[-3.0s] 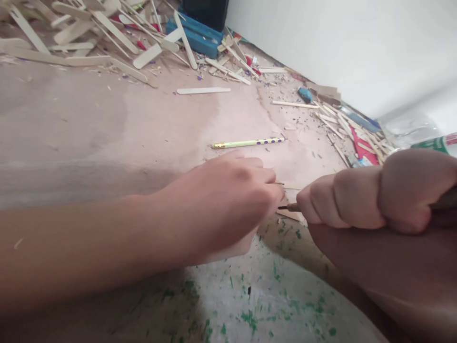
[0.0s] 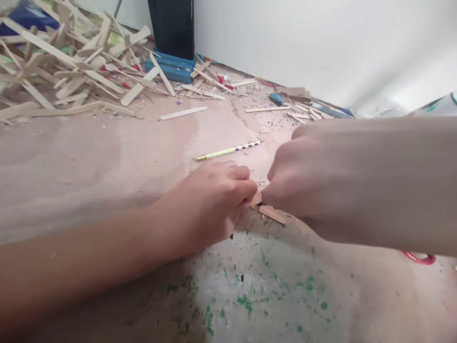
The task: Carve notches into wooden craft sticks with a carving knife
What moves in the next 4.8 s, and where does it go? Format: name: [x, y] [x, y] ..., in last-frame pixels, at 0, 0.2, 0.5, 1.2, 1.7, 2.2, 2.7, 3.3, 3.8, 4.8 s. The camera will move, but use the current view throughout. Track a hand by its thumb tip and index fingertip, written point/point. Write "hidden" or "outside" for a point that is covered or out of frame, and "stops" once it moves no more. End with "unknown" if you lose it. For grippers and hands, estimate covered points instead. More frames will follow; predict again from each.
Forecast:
wooden-handled carving knife: hidden hidden [293, 180] [336, 201] [309, 202] [305, 201] [299, 209] [302, 201] [302, 199] [336, 203]
short wooden craft stick: [268, 212] [269, 213] [269, 212] [273, 213] [270, 210] [269, 210] [267, 208] [270, 210] [269, 210] [268, 203]
left hand: [239, 195]/[238, 214] [243, 194]/[243, 212] [245, 193]/[247, 212] [258, 199]/[247, 213] [247, 193]/[244, 211] [240, 190]/[241, 214] [242, 191]/[237, 216] [240, 191]/[237, 218] [242, 191]/[236, 219] [241, 189]/[246, 211]

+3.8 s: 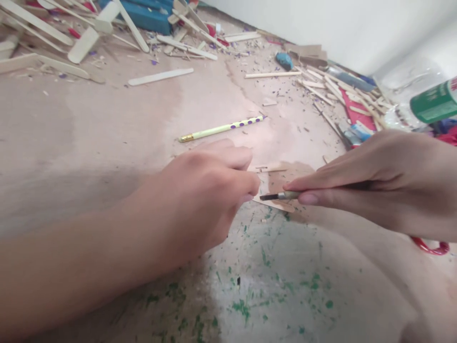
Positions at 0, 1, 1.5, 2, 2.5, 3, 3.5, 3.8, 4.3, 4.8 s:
wooden-handled carving knife: [318, 191] [365, 196] [327, 188] [321, 185] [310, 180] [305, 165] [301, 154] [306, 160] [317, 179] [337, 194]
short wooden craft stick: [273, 204] [271, 194] [273, 193] [274, 192] [268, 194] [273, 191] [273, 192] [273, 196] stops
left hand: [239, 180]/[233, 213] [239, 178]/[244, 203] [242, 180]/[244, 199] [223, 192]/[233, 211] [223, 196]/[236, 211] [231, 209]/[227, 216] [228, 208]/[220, 222] [229, 210]/[220, 226] [210, 224]/[217, 238] [213, 220]/[220, 235]
right hand: [298, 202]/[274, 205] [334, 201]/[302, 195] [310, 191]/[289, 205] [302, 190]/[285, 210] [295, 178]/[371, 212] unknown

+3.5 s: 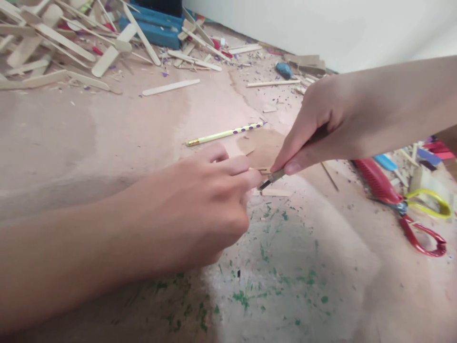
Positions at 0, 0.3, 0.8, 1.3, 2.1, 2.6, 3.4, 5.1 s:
wooden-handled carving knife: [296, 158] [301, 164] [310, 181] [327, 194] [320, 192] [322, 209] [327, 210] hidden
left hand: [230, 207]/[222, 220] [230, 209]/[222, 224] [213, 221]/[219, 235] [216, 217]/[222, 231] [224, 205]/[233, 216] [225, 205]/[230, 223] [247, 189]/[242, 206] [226, 206]/[245, 215]
right hand: [278, 171]/[265, 169] [279, 168]/[268, 180] [291, 189]/[277, 199] [304, 198]/[282, 201] [304, 192]/[277, 200] [316, 212]/[298, 221] [329, 211]/[292, 211] unknown

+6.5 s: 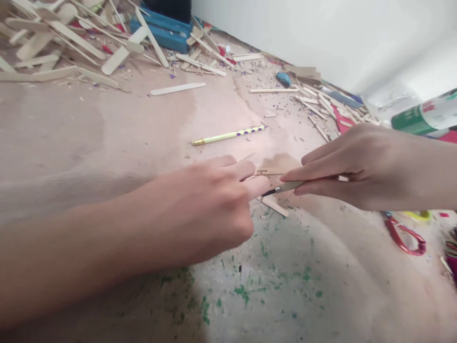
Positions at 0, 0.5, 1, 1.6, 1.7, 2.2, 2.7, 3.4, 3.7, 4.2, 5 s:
wooden-handled carving knife: [303, 183] [303, 184] [303, 191] [322, 167] [317, 162] [321, 166] [318, 195] [303, 155] [319, 166] [312, 160] [321, 169]
left hand: [232, 207]/[223, 224] [228, 200]/[221, 222] [229, 206]/[218, 224] [227, 204]/[231, 215] [226, 204]/[229, 217] [228, 204]/[228, 217] [229, 204]/[231, 215] [230, 202]/[230, 218] [223, 203]/[227, 217] [228, 202]/[232, 215] [247, 198]/[234, 214]
right hand: [287, 193]/[285, 207] [282, 186]/[334, 198] [310, 199]/[338, 216] [289, 131]/[305, 164] [285, 124]/[299, 159] [287, 130]/[311, 159] [287, 168]/[358, 197] [268, 121]/[307, 153] [285, 132]/[328, 163] [279, 114]/[329, 157] [278, 133]/[333, 169]

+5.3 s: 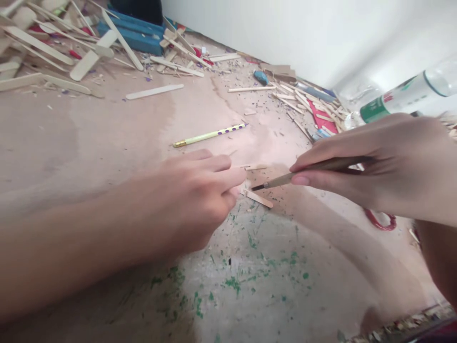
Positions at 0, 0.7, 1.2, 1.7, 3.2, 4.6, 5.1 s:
wooden-handled carving knife: [314, 171] [313, 175] [305, 183] [305, 180] [320, 139] [289, 162] [284, 141]
short wooden craft stick: [257, 198] [257, 196] [256, 197] [256, 199] [259, 183] [245, 181] [244, 182]
left hand: [222, 192]/[219, 212] [223, 188]/[226, 206] [219, 190]/[220, 212] [223, 192]/[222, 210] [223, 186]/[226, 205] [229, 180]/[225, 202] [226, 181]/[227, 201]
right hand: [294, 178]/[298, 183] [295, 179]/[297, 188] [295, 185]/[290, 194] [285, 182]/[288, 189] [278, 151]/[291, 150] [249, 165]/[254, 179] [232, 156]/[254, 179]

